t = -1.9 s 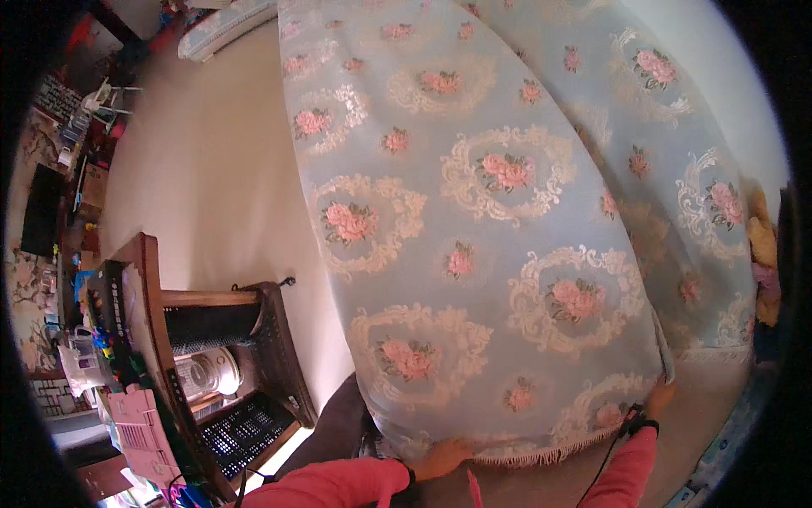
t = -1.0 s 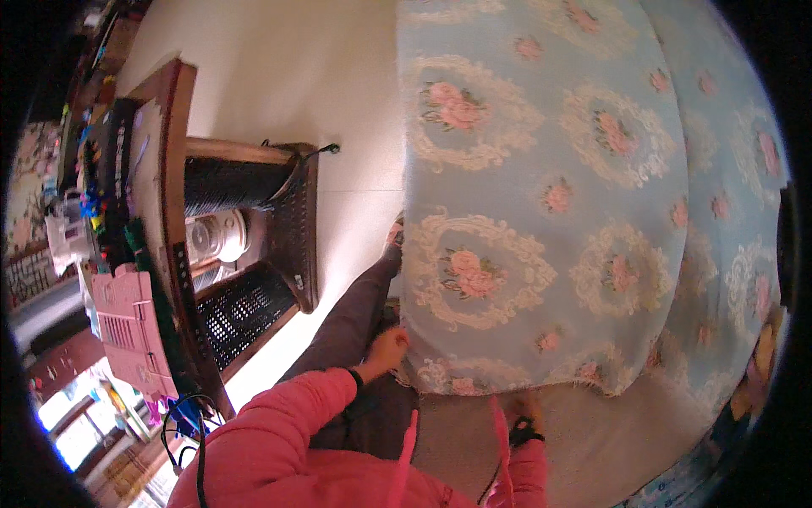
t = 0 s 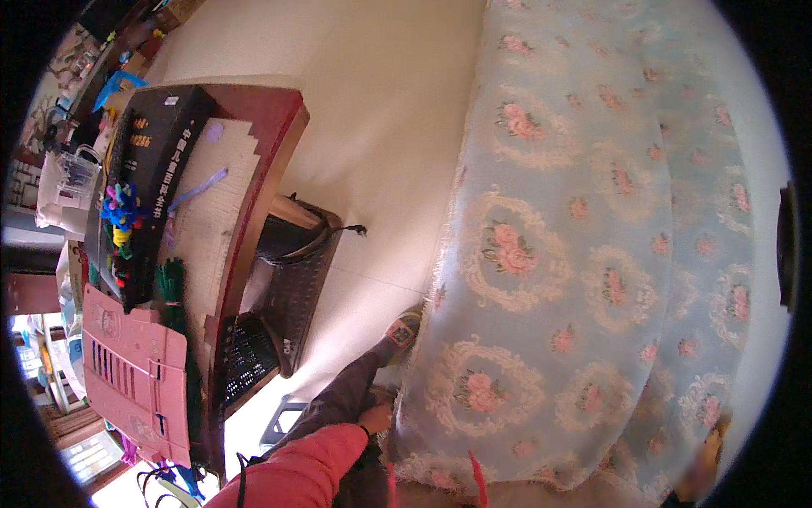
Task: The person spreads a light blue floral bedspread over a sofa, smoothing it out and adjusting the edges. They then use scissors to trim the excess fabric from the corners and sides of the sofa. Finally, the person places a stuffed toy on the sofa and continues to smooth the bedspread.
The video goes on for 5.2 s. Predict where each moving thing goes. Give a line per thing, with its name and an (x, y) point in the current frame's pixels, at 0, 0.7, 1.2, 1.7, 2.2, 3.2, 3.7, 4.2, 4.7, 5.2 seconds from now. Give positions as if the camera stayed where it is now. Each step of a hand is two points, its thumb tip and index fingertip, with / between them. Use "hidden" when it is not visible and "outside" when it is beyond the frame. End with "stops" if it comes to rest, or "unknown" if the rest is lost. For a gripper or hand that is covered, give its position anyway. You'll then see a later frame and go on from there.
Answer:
light blue floral bedspread: (590, 216) (587, 144) (587, 144) (587, 144) (587, 144) (587, 144) (587, 144) (585, 44) (577, 45) (560, 45)
left hand: (389, 419)/(388, 417) (385, 337)/(386, 334) (338, 274)/(342, 269) (350, 93)/(351, 103) (308, 1)/(308, 9) outside outside (572, 20)/(583, 23) (580, 27)/(583, 27) (586, 21)/(589, 22)
right hand: (468, 459)/(468, 459) (532, 442)/(532, 442) (560, 335)/(557, 340) (556, 205)/(555, 210) (576, 148)/(574, 152) (557, 60)/(555, 64) (557, 58)/(550, 62) (589, 88)/(603, 95) (597, 99)/(599, 102) (612, 95)/(617, 97)

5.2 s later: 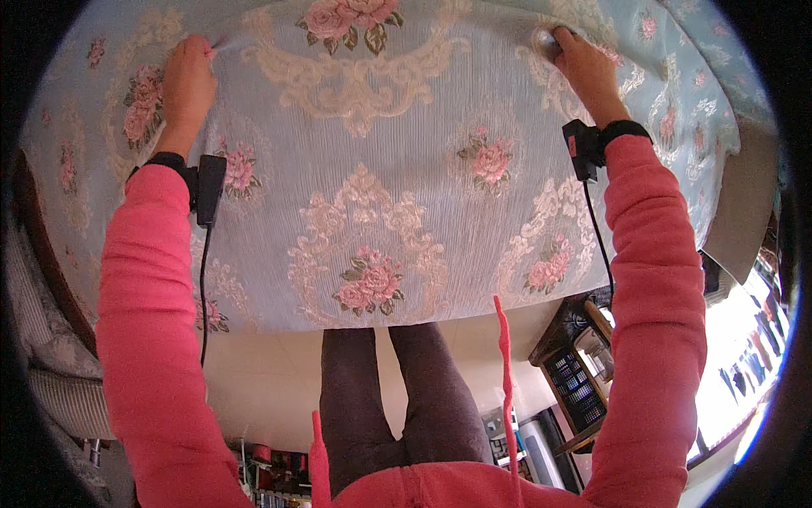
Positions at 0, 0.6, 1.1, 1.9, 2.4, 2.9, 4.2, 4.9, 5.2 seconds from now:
light blue floral bedspread: (381, 127) (418, 40) outside outside outside hidden hidden hidden hidden
left hand: (200, 60)/(200, 51) (278, 163)/(269, 120) (190, 274)/(186, 247) unknown
right hand: (562, 49)/(559, 32) (543, 146)/(545, 114) (643, 238)/(643, 216) unknown

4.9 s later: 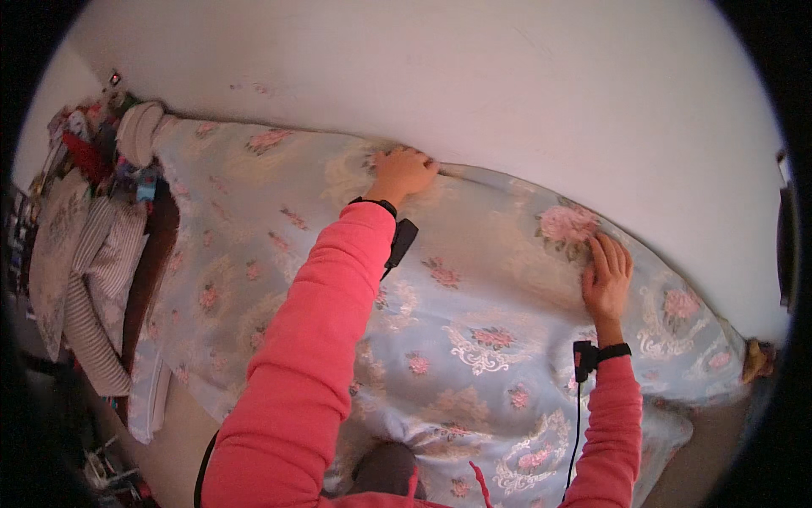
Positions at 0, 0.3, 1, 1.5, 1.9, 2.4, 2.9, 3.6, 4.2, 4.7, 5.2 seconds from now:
light blue floral bedspread: (419, 311) (454, 339) (397, 351) (404, 331) (417, 336) (458, 338) (481, 336) (481, 336) (481, 336) (481, 336) (581, 378)
left hand: (431, 165)/(419, 157) (444, 198)/(441, 174) (326, 379)/(330, 360) (367, 348)/(360, 337) (378, 321)/(373, 320) (404, 357)/(412, 339) (343, 430)/(348, 416) (290, 446)/(293, 442) outside outside outside
right hand: (597, 264)/(596, 238) (594, 257)/(595, 235) (566, 316)/(575, 299) (494, 393)/(513, 387) (516, 355)/(520, 352) (490, 370)/(494, 361) (484, 467)/(487, 465) outside outside outside outside

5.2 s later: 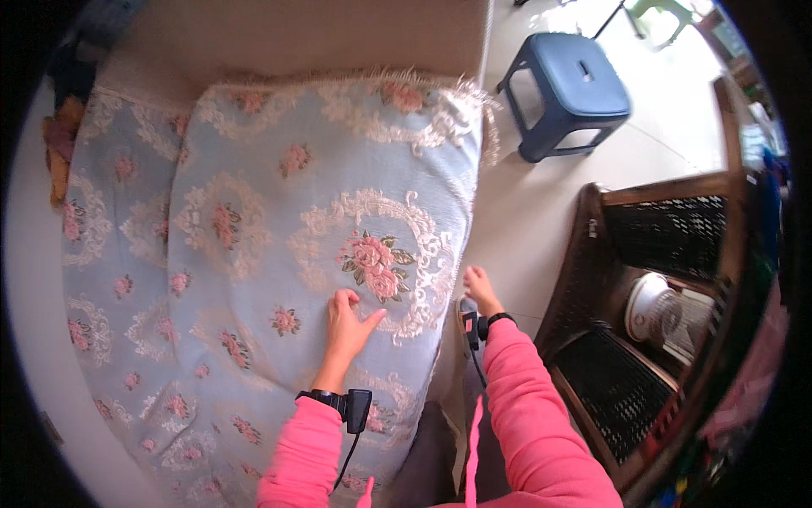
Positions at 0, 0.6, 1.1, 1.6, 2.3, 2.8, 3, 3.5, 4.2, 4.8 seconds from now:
light blue floral bedspread: (260, 279) (280, 267) (282, 270) (266, 287) (234, 319) stops
yellow teddy bear in pink shirt: (61, 146) (61, 146) (61, 146) (61, 146) (61, 146) (61, 146) (61, 146) (63, 150) (42, 169) hidden
dark blue plush dog: (72, 74) (72, 74) (72, 74) (72, 74) (72, 74) (72, 74) (72, 74) (93, 62) hidden hidden
left hand: (377, 319)/(352, 304) (373, 329)/(341, 311) (374, 333)/(342, 316) (390, 323)/(358, 305) (333, 460)/(336, 450) (244, 431)/(243, 424) (188, 375)/(193, 372) (68, 183)/(59, 182) (38, 233)/(45, 227) unknown
right hand: (467, 269)/(465, 270) (460, 225)/(443, 231) (461, 236)/(443, 240) (495, 271)/(484, 280) (469, 222)/(469, 231) (158, 77)/(159, 69) (99, 78)/(102, 53) (99, 82)/(107, 61) unknown

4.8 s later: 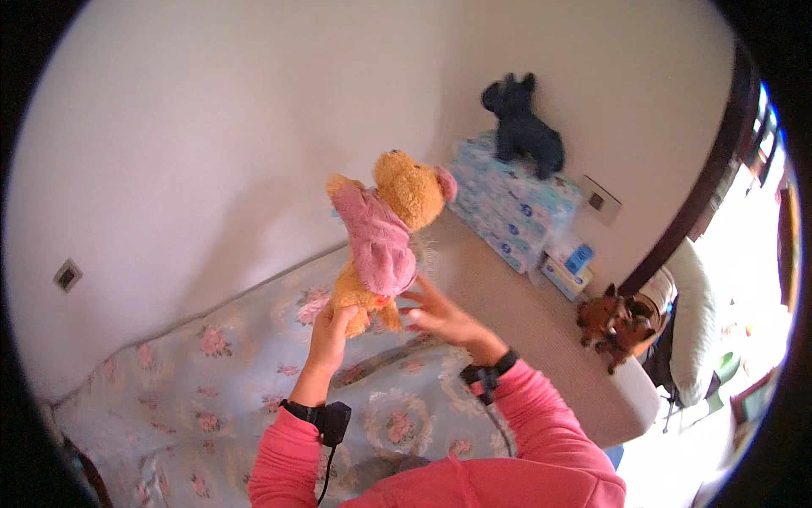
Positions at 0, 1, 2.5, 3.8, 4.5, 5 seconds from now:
light blue floral bedspread: (273, 387) (273, 387) (293, 376) (291, 370) (288, 381) (271, 371)
yellow teddy bear in pink shirt: (381, 241) (577, 133) (574, 186) (574, 186) hidden hidden
left hand: (357, 308)/(364, 299) (362, 365)/(363, 354) (276, 332)/(270, 312) (251, 309)/(248, 304) (242, 301)/(237, 292) (205, 332)/(201, 328)
right hand: (420, 303)/(415, 270) (565, 164)/(591, 148) (404, 257)/(413, 247) (435, 209)/(436, 211) stops

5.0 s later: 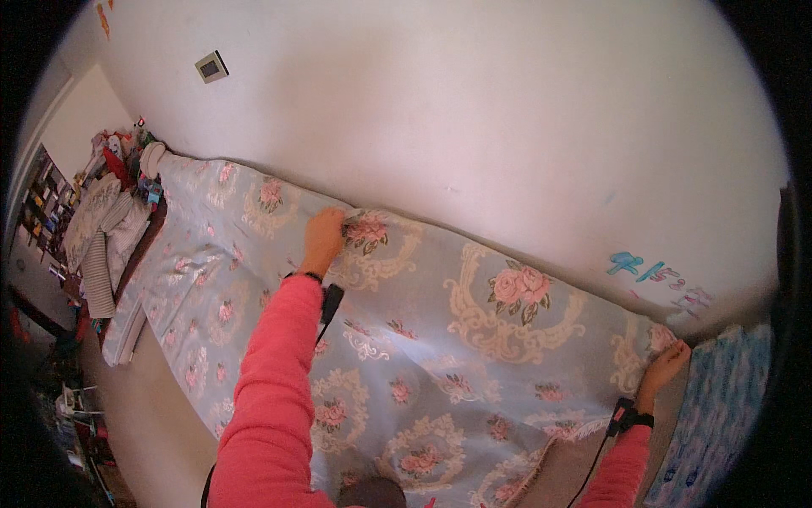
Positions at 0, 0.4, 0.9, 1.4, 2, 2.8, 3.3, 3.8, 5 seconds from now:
light blue floral bedspread: (362, 343) (367, 341) (372, 336) (350, 336) (341, 325) (312, 327) (314, 318) (320, 311) (307, 305)
left hand: (338, 228)/(337, 220) (331, 215)/(325, 214) (340, 186)/(336, 185) (357, 207)/(353, 204) (367, 205)/(361, 206) (339, 219)/(338, 211) (324, 186)/(325, 183) (285, 187)/(290, 173) (325, 206)/(328, 203)
right hand: (678, 342)/(678, 341) (676, 340)/(674, 341) (675, 341)/(674, 342) (671, 339)/(676, 332) (447, 98)/(448, 53) (459, 96)/(463, 50) (450, 103)/(457, 64) (453, 104)/(459, 65) (462, 101)/(467, 60)

